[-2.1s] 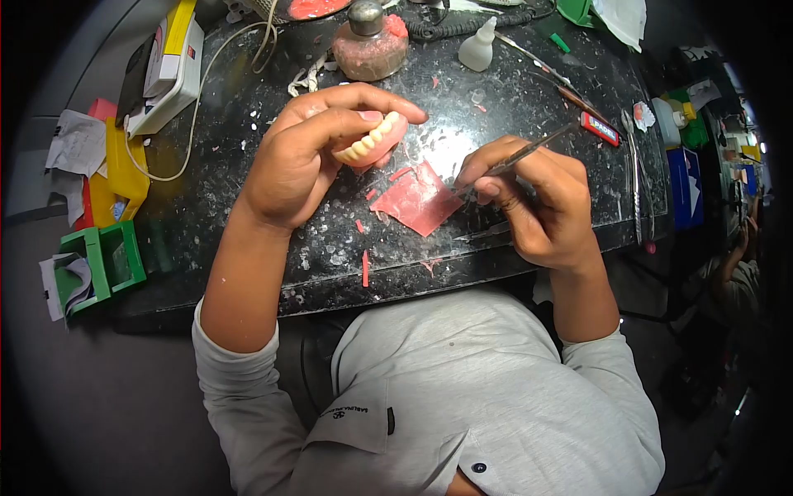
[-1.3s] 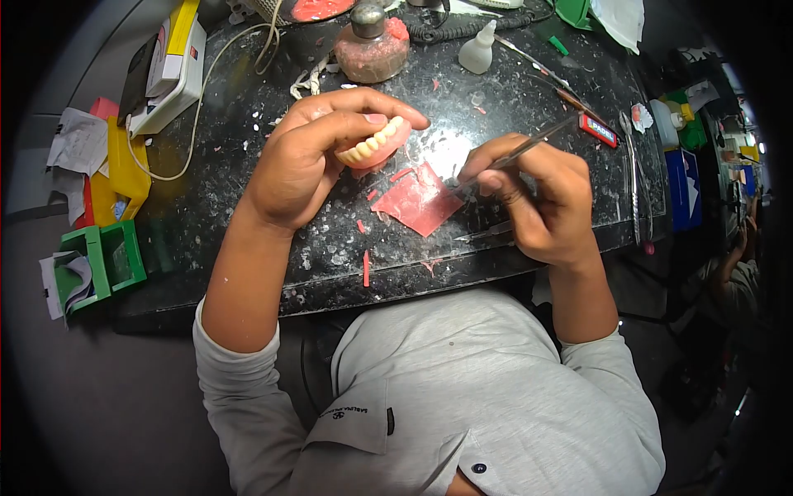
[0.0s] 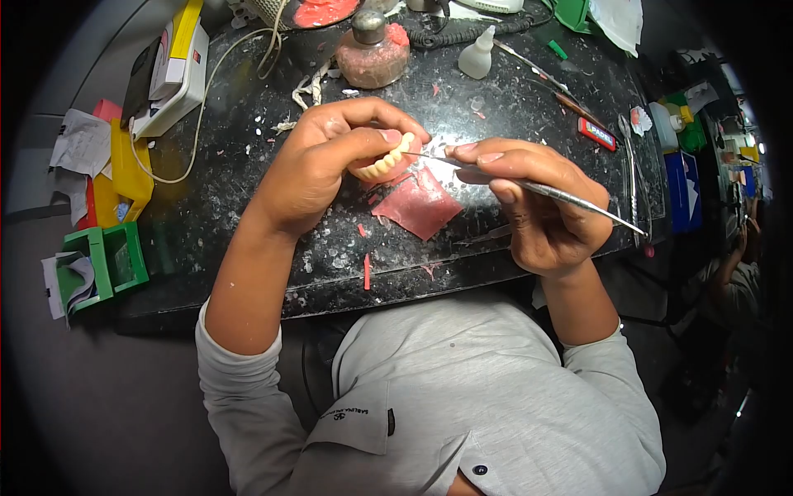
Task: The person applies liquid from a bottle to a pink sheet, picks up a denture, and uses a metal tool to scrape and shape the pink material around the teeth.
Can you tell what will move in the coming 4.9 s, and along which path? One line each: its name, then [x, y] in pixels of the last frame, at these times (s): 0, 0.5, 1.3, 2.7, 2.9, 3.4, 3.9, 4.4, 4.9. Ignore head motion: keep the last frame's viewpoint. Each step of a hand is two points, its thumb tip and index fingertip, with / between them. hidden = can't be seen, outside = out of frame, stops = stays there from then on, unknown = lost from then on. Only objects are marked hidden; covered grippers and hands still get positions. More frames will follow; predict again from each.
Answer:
pink wax denture with teeth: [387, 162] [379, 155] [374, 149] [386, 160] [386, 160] [388, 160] [392, 149] [396, 150] [405, 156]
metal wax carving tool: [527, 185] [556, 157] [501, 164] [521, 188] [523, 186] [523, 183] [519, 156] [519, 158] [537, 176]
left hand: [392, 134]/[416, 133] [377, 126]/[411, 128] [366, 122]/[405, 119] [390, 123]/[415, 123] [389, 123]/[414, 123] [391, 125]/[416, 125] [385, 118]/[406, 114] [385, 117]/[406, 112] [397, 128]/[416, 118]
right hand: [485, 180]/[481, 158] [537, 151]/[524, 133] [477, 180]/[472, 178] [478, 185]/[475, 162] [481, 182]/[481, 160] [481, 178]/[478, 155] [487, 161]/[490, 160] [484, 166]/[482, 162] [493, 174]/[494, 146]

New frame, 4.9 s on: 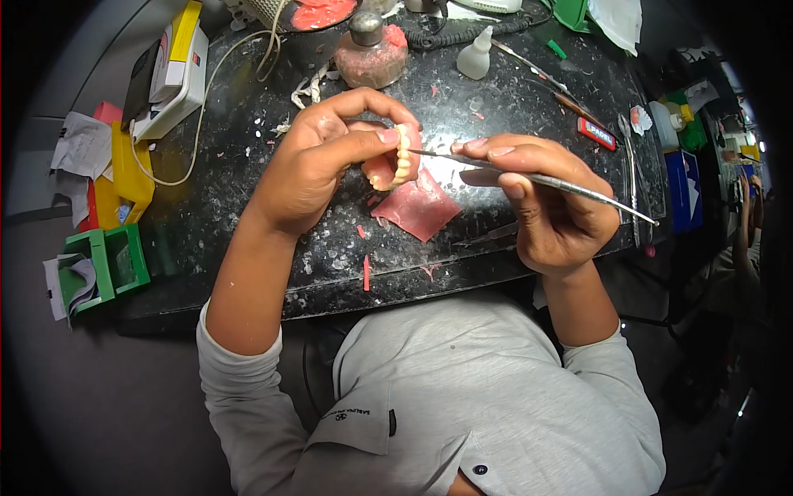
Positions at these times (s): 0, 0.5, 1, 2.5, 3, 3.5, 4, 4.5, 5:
pink wax denture with teeth: [403, 157] [401, 157] [394, 146] [396, 153] [397, 152] [398, 152] [398, 150] [386, 145] [398, 148]
metal wax carving tool: [534, 177] [535, 173] [516, 152] [531, 178] [530, 173] [533, 171] [540, 166] [495, 161] [549, 165]
left hand: [394, 130]/[414, 120] [392, 128]/[412, 117] [377, 114]/[398, 110] [388, 120]/[415, 110] [389, 121]/[416, 111] [391, 121]/[415, 111] [388, 121]/[411, 110] [365, 107]/[395, 104] [369, 115]/[395, 105]
right hand: [490, 176]/[491, 147] [491, 170]/[494, 146] [485, 165]/[484, 163] [492, 176]/[491, 146] [488, 171]/[488, 141] [489, 170]/[490, 141] [503, 162]/[501, 140] [472, 176]/[471, 177] [514, 159]/[509, 138]

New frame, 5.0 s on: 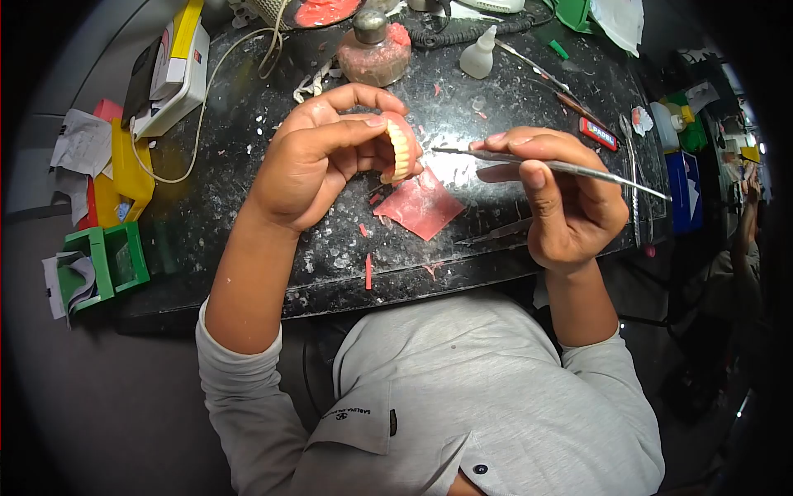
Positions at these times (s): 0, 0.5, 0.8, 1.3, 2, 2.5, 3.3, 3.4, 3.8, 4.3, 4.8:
pink wax denture with teeth: [401, 146] [401, 149] [399, 150] [400, 151] [393, 145] [406, 129] stops
metal wax carving tool: [553, 165] [548, 177] [548, 175] [537, 179] [552, 146] [496, 154] [547, 169] [546, 168] [542, 169] [545, 162] [545, 161]
left hand: [373, 113]/[399, 103] [370, 114]/[399, 104] [368, 111]/[400, 103] [368, 110]/[399, 104] [364, 106]/[400, 101] [367, 97]/[401, 97] [372, 106]/[399, 89] stops
right hand: [518, 158]/[514, 137] [512, 173]/[511, 148] [516, 171]/[516, 146] [489, 176]/[493, 150] [539, 141]/[524, 131] [471, 171]/[472, 169] [531, 166]/[520, 131] [529, 165]/[517, 130] [514, 163]/[505, 135] [515, 158]/[509, 133] [515, 157]/[509, 133]

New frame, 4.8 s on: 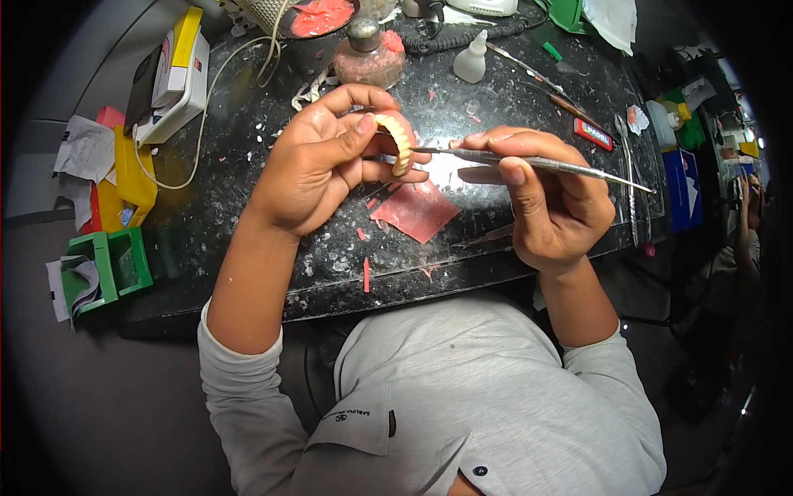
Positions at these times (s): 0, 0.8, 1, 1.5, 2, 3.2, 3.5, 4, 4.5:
pink wax denture with teeth: [399, 138] [373, 118] [376, 121] [393, 137] [395, 140] [388, 132] [387, 129] [392, 131] hidden
metal wax carving tool: [534, 162] [488, 157] [522, 141] [541, 169] [529, 178] [510, 152] [496, 158] [536, 167] [521, 170]
left hand: [367, 109]/[392, 97] [357, 103]/[387, 85] [359, 107]/[383, 87] [383, 135]/[397, 104] [391, 134]/[402, 110] [380, 126]/[394, 100] [375, 119]/[392, 98] [378, 115]/[399, 101] unknown
right hand: [505, 160]/[497, 136] [470, 168]/[467, 171] [502, 142]/[491, 137] [503, 166]/[513, 143] [483, 171]/[486, 151] [479, 162]/[480, 158] [470, 175]/[471, 170] [495, 167]/[509, 143] [477, 167]/[485, 144]

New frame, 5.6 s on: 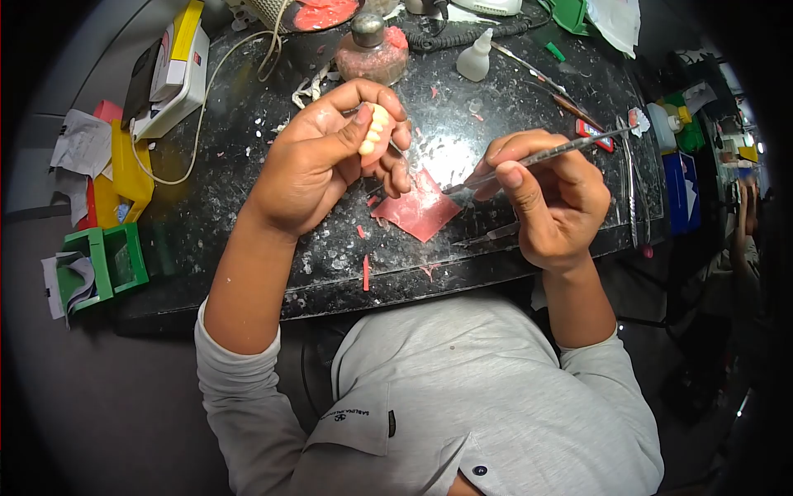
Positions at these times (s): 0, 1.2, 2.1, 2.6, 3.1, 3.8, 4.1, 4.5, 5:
pink wax denture with teeth: [375, 134] [358, 138] [376, 155] [376, 153] [375, 152] [361, 139] [362, 138] [363, 139] [368, 143]
metal wax carving tool: [538, 157] [511, 163] [514, 206] [517, 201] [521, 197] [562, 156] [558, 152] [512, 163] [496, 165]
left hand: [374, 110]/[398, 110] [369, 114]/[387, 113] [387, 124]/[406, 131] [386, 117]/[406, 128] [383, 119]/[405, 127] [375, 115]/[395, 119] [371, 119]/[395, 116] [374, 115]/[394, 113] [378, 114]/[395, 117]
right hand: [502, 162]/[496, 153] [476, 173]/[474, 169] [479, 206]/[475, 179] [475, 199]/[476, 175] [479, 193]/[483, 166] [555, 155]/[546, 128] [536, 151]/[523, 138] [482, 170]/[484, 172] [469, 178]/[470, 180]

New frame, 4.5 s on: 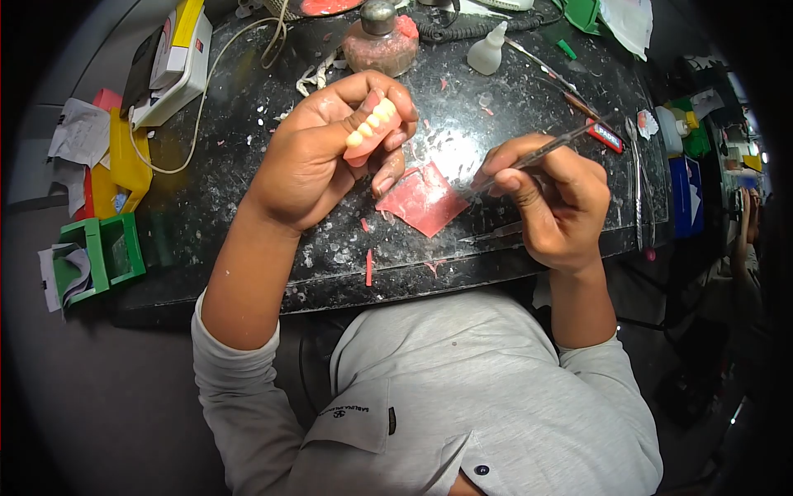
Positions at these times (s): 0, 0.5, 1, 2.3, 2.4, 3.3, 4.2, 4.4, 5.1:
pink wax denture with teeth: [372, 129] [377, 133] [399, 148] [417, 133] [417, 132] [419, 132] [415, 136] [416, 135] hidden
metal wax carving tool: [525, 160] [508, 161] [562, 189] [548, 179] [548, 181] [551, 190] [515, 166] [513, 165] [550, 199]
left hand: [385, 103]/[405, 103] [389, 103]/[405, 107] [407, 103]/[434, 129] [411, 105]/[418, 122] [410, 102]/[418, 120] [399, 102]/[403, 104] [410, 102]/[409, 103] [406, 102]/[409, 100] unknown
right hand: [495, 166]/[496, 167] [480, 174]/[481, 175] [560, 178]/[542, 150] [522, 171]/[521, 143] [526, 169]/[523, 145] [521, 176]/[519, 161] [481, 177]/[481, 175] [480, 173]/[479, 173] [513, 186]/[517, 169]

